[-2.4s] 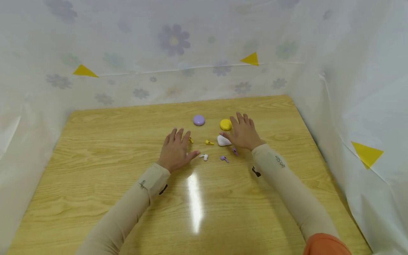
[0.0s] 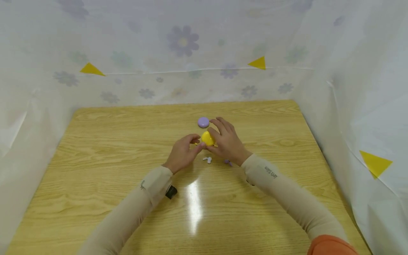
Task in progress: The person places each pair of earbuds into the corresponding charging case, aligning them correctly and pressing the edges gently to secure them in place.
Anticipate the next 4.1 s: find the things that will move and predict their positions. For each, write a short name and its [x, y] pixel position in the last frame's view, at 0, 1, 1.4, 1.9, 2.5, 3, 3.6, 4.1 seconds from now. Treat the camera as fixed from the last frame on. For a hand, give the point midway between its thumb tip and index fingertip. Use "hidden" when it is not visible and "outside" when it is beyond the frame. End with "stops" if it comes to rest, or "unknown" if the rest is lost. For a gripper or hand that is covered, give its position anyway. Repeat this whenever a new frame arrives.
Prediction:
yellow charging case: [207, 138] [198, 143] [198, 148] [201, 149] [202, 149] [198, 146] stops
left hand: [205, 140] [198, 145] [199, 151] [201, 152] [201, 154] [197, 152] stops
right hand: [209, 139] [210, 141] [203, 149] [205, 146] [208, 140] [214, 140] [214, 144] [216, 145]

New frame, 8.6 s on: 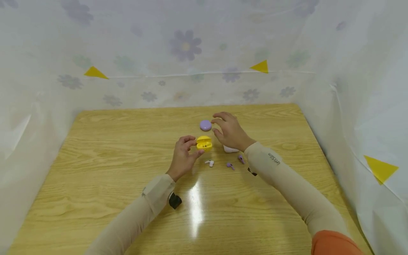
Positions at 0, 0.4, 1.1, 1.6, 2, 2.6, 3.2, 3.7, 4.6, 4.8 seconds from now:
yellow charging case: [204, 143] [198, 144] [178, 147] [178, 148] [180, 146] [189, 143] [191, 142] [194, 141] stops
yellow earbud: [208, 145] [202, 146] [182, 148] [182, 149] [184, 148] [193, 144] hidden hidden hidden hidden
yellow earbud: hidden hidden [193, 143] [193, 144] [196, 143] [197, 128] [185, 139] [188, 139] [190, 141] [191, 141]
left hand: [203, 149] [198, 148] [178, 152] [178, 152] [180, 152] [188, 148] [193, 147] [195, 146] stops
right hand: [213, 128] [202, 140] [198, 142] [196, 145] [200, 144] [199, 130] [187, 140] [189, 139] [194, 142] [194, 142]

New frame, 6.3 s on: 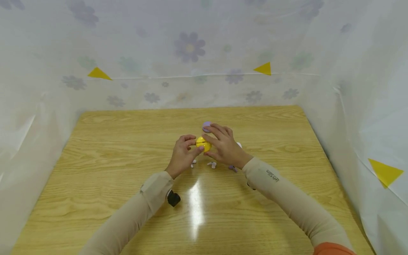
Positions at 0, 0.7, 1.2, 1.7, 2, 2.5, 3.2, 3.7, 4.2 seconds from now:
yellow charging case: [203, 144] [199, 144] [181, 140] [168, 137] [166, 137] stops
left hand: [204, 147] [199, 145] [180, 142] [166, 140] [164, 138] [160, 139] [168, 133] [207, 137] [209, 127]
right hand: [205, 146] [211, 143] [226, 139] [231, 141] [232, 142] [234, 145] [236, 147] [238, 151] [240, 155]

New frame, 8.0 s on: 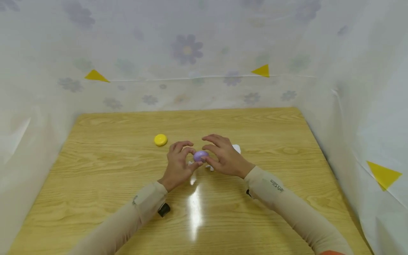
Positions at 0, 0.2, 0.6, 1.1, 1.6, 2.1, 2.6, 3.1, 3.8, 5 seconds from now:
purple charging case: [201, 157] [201, 157] [202, 157] [205, 157] [207, 154] [207, 152] [208, 152] stops
purple earbud: [231, 170] [231, 170] [231, 170] [231, 170] [231, 170] [231, 170] [231, 170] [230, 168] [230, 169] [219, 144]
left hand: [201, 160] [201, 161] [202, 161] [205, 161] [207, 160] [206, 158] [207, 158] [209, 161] stops
right hand: [205, 155] [205, 157] [206, 157] [209, 153] [210, 148] [223, 136] [231, 159] [233, 171] [232, 170] [220, 144]

